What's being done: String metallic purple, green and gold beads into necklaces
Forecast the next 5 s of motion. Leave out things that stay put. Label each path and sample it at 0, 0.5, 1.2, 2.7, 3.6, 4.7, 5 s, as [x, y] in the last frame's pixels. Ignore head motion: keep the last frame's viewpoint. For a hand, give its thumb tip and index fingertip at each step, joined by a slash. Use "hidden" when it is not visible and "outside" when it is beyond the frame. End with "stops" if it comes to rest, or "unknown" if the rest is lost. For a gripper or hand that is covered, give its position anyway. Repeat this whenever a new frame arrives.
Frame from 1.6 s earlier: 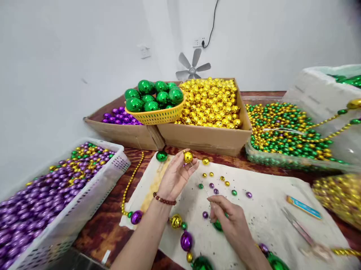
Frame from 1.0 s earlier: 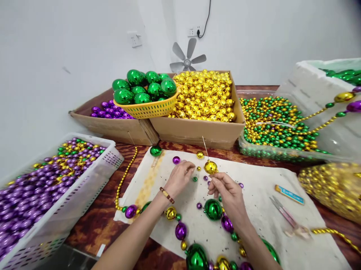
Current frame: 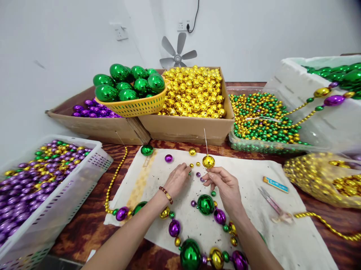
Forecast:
long beading needle: [206, 147] [204, 148] [185, 170] [184, 169] [189, 171] [191, 172] [185, 176]
medium gold bead: [209, 162] [207, 163] [190, 176] [189, 175] [195, 178] [196, 178] [191, 185]
small light purple bead: [198, 175] [187, 167] [171, 154] [174, 156] [176, 156] [181, 165] [182, 166]
small green bead: [188, 177] [188, 177] [188, 177] [188, 177] [188, 177] [180, 162] [166, 156]
left hand: [188, 175]/[191, 176] [200, 176]/[202, 178] [170, 152]/[173, 149] [171, 154]/[173, 152] [174, 154]/[177, 154] [179, 161]/[181, 159] [165, 155]/[170, 153]
right hand: [210, 172]/[208, 173] [211, 173]/[209, 175] [197, 186]/[194, 189] [196, 184]/[193, 187] [202, 186]/[199, 189] [202, 187]/[199, 190] [198, 193]/[195, 197]

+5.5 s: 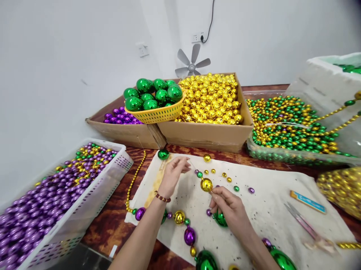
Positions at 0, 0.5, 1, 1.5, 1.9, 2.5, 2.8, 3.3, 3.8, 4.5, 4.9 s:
long beading needle: [197, 172] [213, 157] [204, 162] [196, 176] [196, 177] [195, 174] [193, 172] [195, 176] [202, 173] [194, 179] [192, 178]
medium gold bead: [206, 185] [220, 172] [211, 179] [206, 192] [205, 192] [204, 189] [199, 185] [202, 189] [208, 186] [204, 191] [202, 189]
small green bead: [200, 175] [216, 162] [206, 167] [199, 181] [198, 181] [197, 178] [194, 174] [197, 179] [202, 175] [196, 181] [194, 180]
medium purple bead: [184, 162] [185, 163] [187, 161] [182, 156] [182, 156] [187, 161] [190, 165] [191, 171] [198, 166] [189, 173] [188, 172]
small gold bead: [206, 173] [206, 173] [206, 173] [206, 173] [206, 173] [206, 173] [206, 173] [206, 173] [195, 167] [178, 158] [178, 158]
left hand: [185, 159]/[189, 160] [191, 165]/[188, 162] [190, 165]/[189, 154] [179, 155]/[182, 150] [178, 155]/[181, 149] [185, 161]/[186, 153] [188, 165]/[190, 157] [190, 164]/[194, 159] [208, 164]/[208, 161] [175, 157]/[178, 154] [176, 158]/[178, 151]
right hand: [214, 194]/[211, 197] [229, 182]/[226, 185] [219, 189]/[216, 192] [214, 202]/[211, 206] [213, 203]/[210, 206] [211, 199]/[208, 203] [207, 198]/[202, 197] [211, 195]/[210, 201] [217, 193]/[215, 200] [210, 197]/[209, 204] [208, 196]/[207, 203]

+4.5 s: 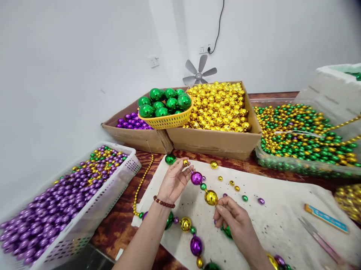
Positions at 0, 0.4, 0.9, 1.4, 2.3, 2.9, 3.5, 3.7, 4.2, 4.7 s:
long beading needle: [201, 184] [200, 183] [196, 180] [213, 170] [234, 163] [232, 156] [245, 138] [232, 144] [211, 158] [201, 156]
medium gold bead: [211, 197] [209, 196] [200, 193] [198, 204] [203, 203] [204, 205] [208, 202] [206, 208] [205, 213] [205, 213]
small green bead: [203, 187] [202, 185] [196, 181] hidden hidden hidden hidden [200, 203] [198, 209] [198, 209]
medium purple bead: [196, 178] [195, 177] [194, 172] [208, 188] [205, 193] [206, 194] [203, 189] [200, 195] [193, 204] [188, 202]
partly strung bead necklace: [212, 267] [212, 267] [212, 267] [212, 267] [212, 267] [212, 267] outside outside outside outside
left hand: [183, 161]/[186, 158] [185, 162]/[186, 156] [190, 160]/[194, 160] [214, 174]/[216, 171] [218, 182]/[218, 187] [218, 185]/[221, 187] [213, 188]/[216, 188] [204, 188]/[207, 188] [193, 195]/[194, 196] [188, 194]/[189, 196]
right hand: [218, 204]/[217, 211] [216, 202]/[215, 210] [206, 200]/[205, 206] [213, 169]/[213, 173] [226, 167]/[225, 168] [226, 168]/[222, 170] [246, 156]/[240, 161] [231, 167]/[227, 167] [211, 178]/[208, 182] [202, 182]/[197, 182]

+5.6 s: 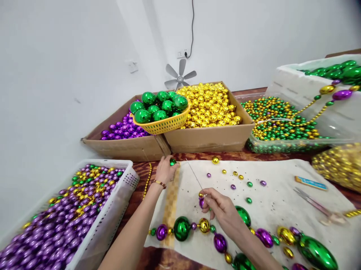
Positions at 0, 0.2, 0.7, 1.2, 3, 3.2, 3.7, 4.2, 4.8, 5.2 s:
long beading needle: [195, 175] [194, 177] [192, 188] [193, 188] [195, 160] [184, 158] [180, 175] [180, 174] [182, 161] [191, 157]
small light purple bead: [209, 175] [209, 175] [209, 175] [209, 175] hidden hidden [166, 164] [167, 164] [185, 164] hidden
large green bead: [172, 162] [176, 169] [172, 163] [174, 162] [203, 175] [194, 172] [190, 180] [190, 181] [189, 172] [193, 175]
left hand: [180, 163]/[177, 159] [176, 165]/[176, 160] [163, 156]/[171, 155] [164, 154]/[173, 154] unknown
right hand: [207, 196]/[201, 194] [205, 197]/[200, 199] [206, 205]/[201, 207] [205, 205]/[201, 207] [210, 184]/[209, 188] [203, 181]/[202, 184] [200, 186]/[200, 192] [200, 186]/[200, 191] [194, 178]/[194, 181] [197, 161]/[196, 161]

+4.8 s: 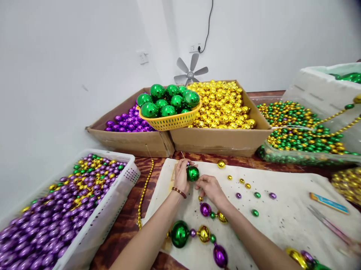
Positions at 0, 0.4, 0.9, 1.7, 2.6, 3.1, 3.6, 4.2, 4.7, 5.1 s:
long beading needle: [186, 162] [197, 160] [214, 154] [227, 142] [203, 157] [198, 161] [205, 160] [191, 163] [191, 162] [192, 157]
small light purple bead: [188, 165] hidden hidden hidden hidden [183, 202] hidden hidden hidden hidden
large green bead: [192, 174] [196, 178] [198, 186] [197, 190] [188, 206] [193, 202] [192, 210] stops
left hand: [188, 160]/[190, 162] [199, 163]/[200, 165] [205, 172]/[206, 175] [204, 178]/[204, 178] [184, 193]/[181, 194] [185, 197]/[181, 198] [185, 198]/[183, 200] [217, 179]/[219, 177] [230, 166]/[229, 163] [223, 172]/[222, 159]
right hand: [197, 182]/[197, 185] [203, 164]/[201, 164] [210, 155]/[209, 156] [221, 154]/[219, 158] [196, 181]/[195, 180] [198, 184]/[195, 183] [202, 179]/[199, 180] [198, 187]/[195, 190] [200, 190]/[194, 190] [200, 182]/[195, 183]

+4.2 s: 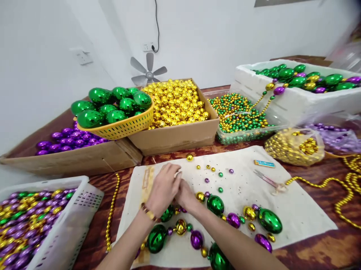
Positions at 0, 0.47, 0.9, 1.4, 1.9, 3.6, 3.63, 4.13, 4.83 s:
long beading needle: [157, 166] [158, 164] [158, 159] [155, 183] [154, 188] hidden hidden [155, 167] [157, 175]
medium gold bead: [190, 158] [186, 160] [180, 162] [123, 174] [121, 173] hidden hidden [162, 175] [163, 178]
small green bead: [221, 190] [221, 190] [221, 190] [221, 190] [221, 190] [221, 190] [221, 190] [192, 181] [143, 167]
left hand: [181, 174]/[183, 171] [196, 158]/[194, 155] [182, 166]/[182, 154] [120, 176]/[123, 172] [118, 175]/[119, 172] unknown

